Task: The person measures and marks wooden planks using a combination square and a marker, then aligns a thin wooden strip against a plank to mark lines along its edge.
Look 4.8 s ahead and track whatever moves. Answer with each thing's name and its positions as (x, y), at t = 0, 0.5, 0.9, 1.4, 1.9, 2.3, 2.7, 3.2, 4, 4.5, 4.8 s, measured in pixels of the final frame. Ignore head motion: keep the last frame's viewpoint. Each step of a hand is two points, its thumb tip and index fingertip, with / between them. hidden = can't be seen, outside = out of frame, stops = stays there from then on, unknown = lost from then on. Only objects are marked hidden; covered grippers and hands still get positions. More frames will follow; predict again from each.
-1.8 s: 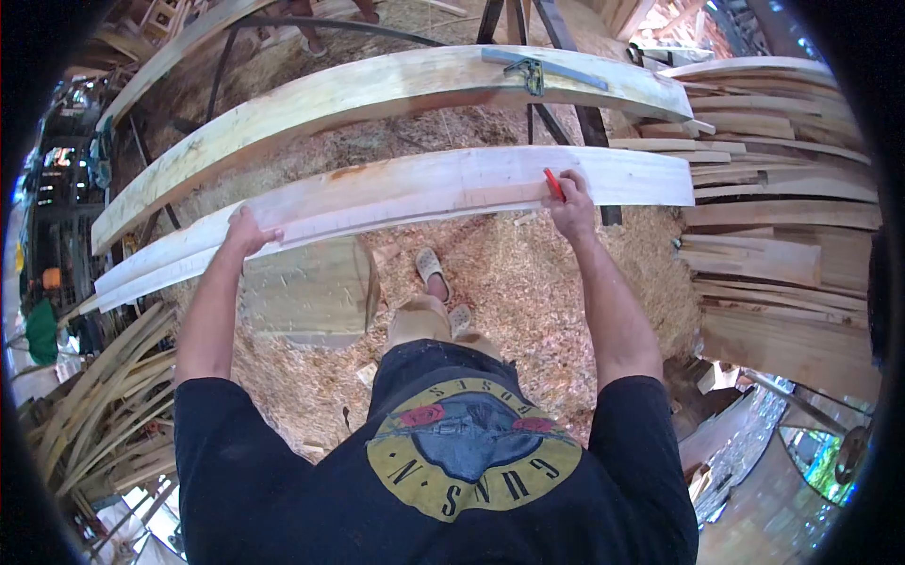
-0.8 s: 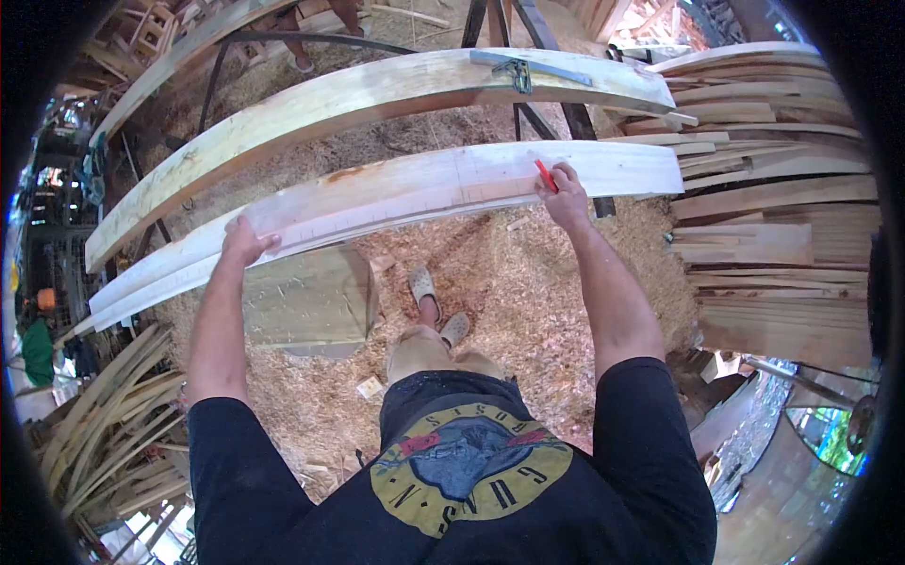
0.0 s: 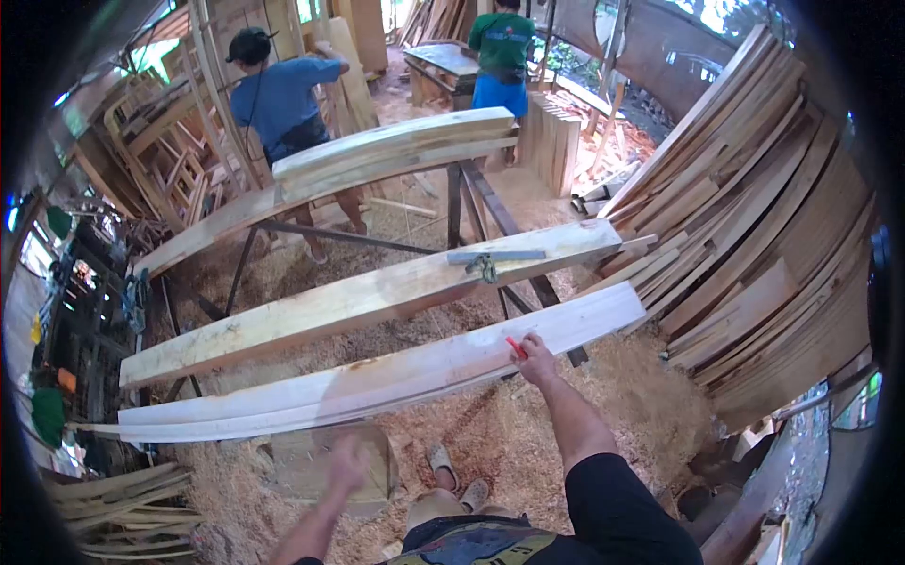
left hand: (363, 456)/(353, 445) (400, 507)/(385, 514) outside outside outside outside outside (308, 443)/(373, 412) (376, 524)/(394, 484) outside outside

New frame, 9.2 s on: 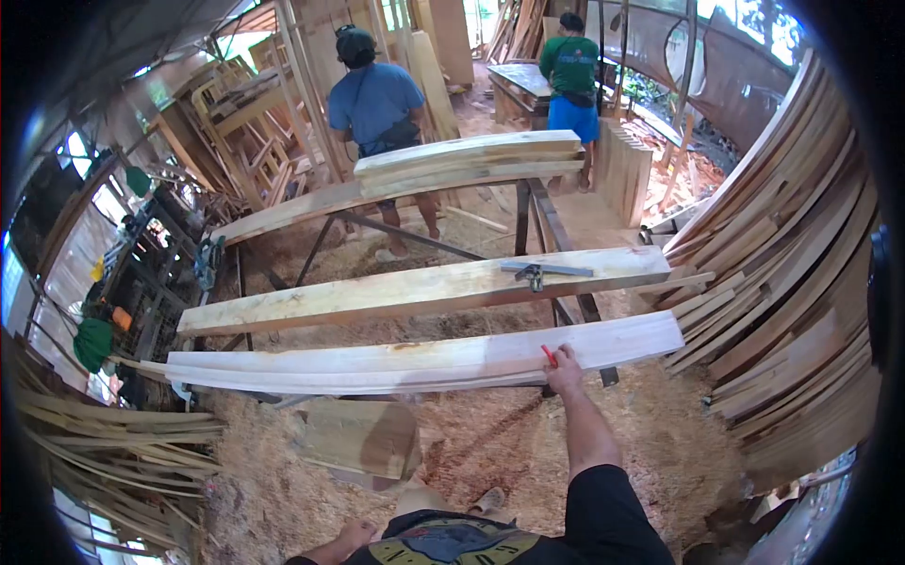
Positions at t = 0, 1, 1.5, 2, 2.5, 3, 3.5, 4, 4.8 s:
red carpenter's pencil: (549, 356) (545, 465) (469, 558) (465, 492) (495, 416) (459, 390) stops
left hand: (377, 528)/(372, 530) (270, 414)/(272, 413) (298, 356)/(293, 346) (314, 355)/(307, 346) stops
right hand: (546, 368)/(553, 357) (530, 461)/(530, 467) (464, 550)/(457, 554) (445, 483)/(454, 485) (478, 410)/(476, 406) (442, 387)/(441, 381) stops

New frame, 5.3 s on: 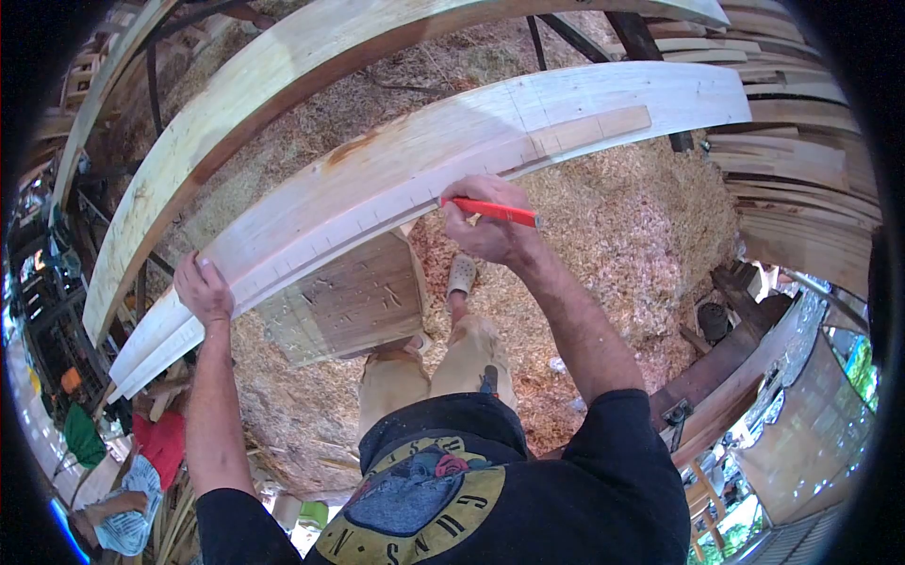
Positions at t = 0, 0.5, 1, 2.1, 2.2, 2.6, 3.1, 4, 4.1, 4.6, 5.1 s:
red carpenter's pencil: (489, 210) (493, 215) (473, 218) (471, 216) (470, 215) (469, 227) (433, 233) (429, 232) (430, 232) (428, 231) (438, 226)
right hand: (454, 206)/(451, 200) (450, 214)/(445, 206) (434, 215)/(429, 206) (431, 214)/(429, 207) (432, 213)/(429, 205) (422, 229)/(418, 222) (392, 233)/(388, 227) stops

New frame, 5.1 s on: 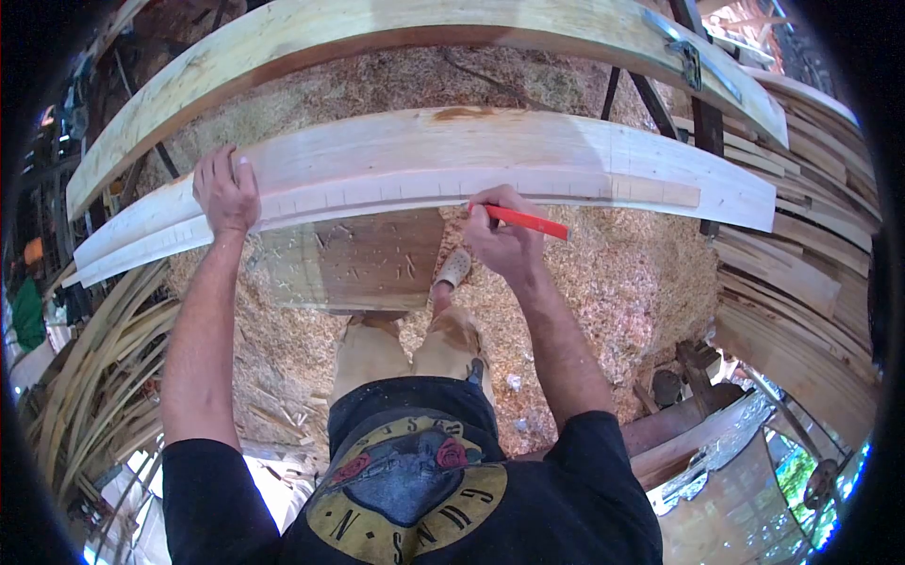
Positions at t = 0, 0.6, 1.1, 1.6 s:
red carpenter's pencil: (520, 220) (494, 224) stops
right hand: (474, 207)/(476, 203) (453, 208)/(452, 203) stops

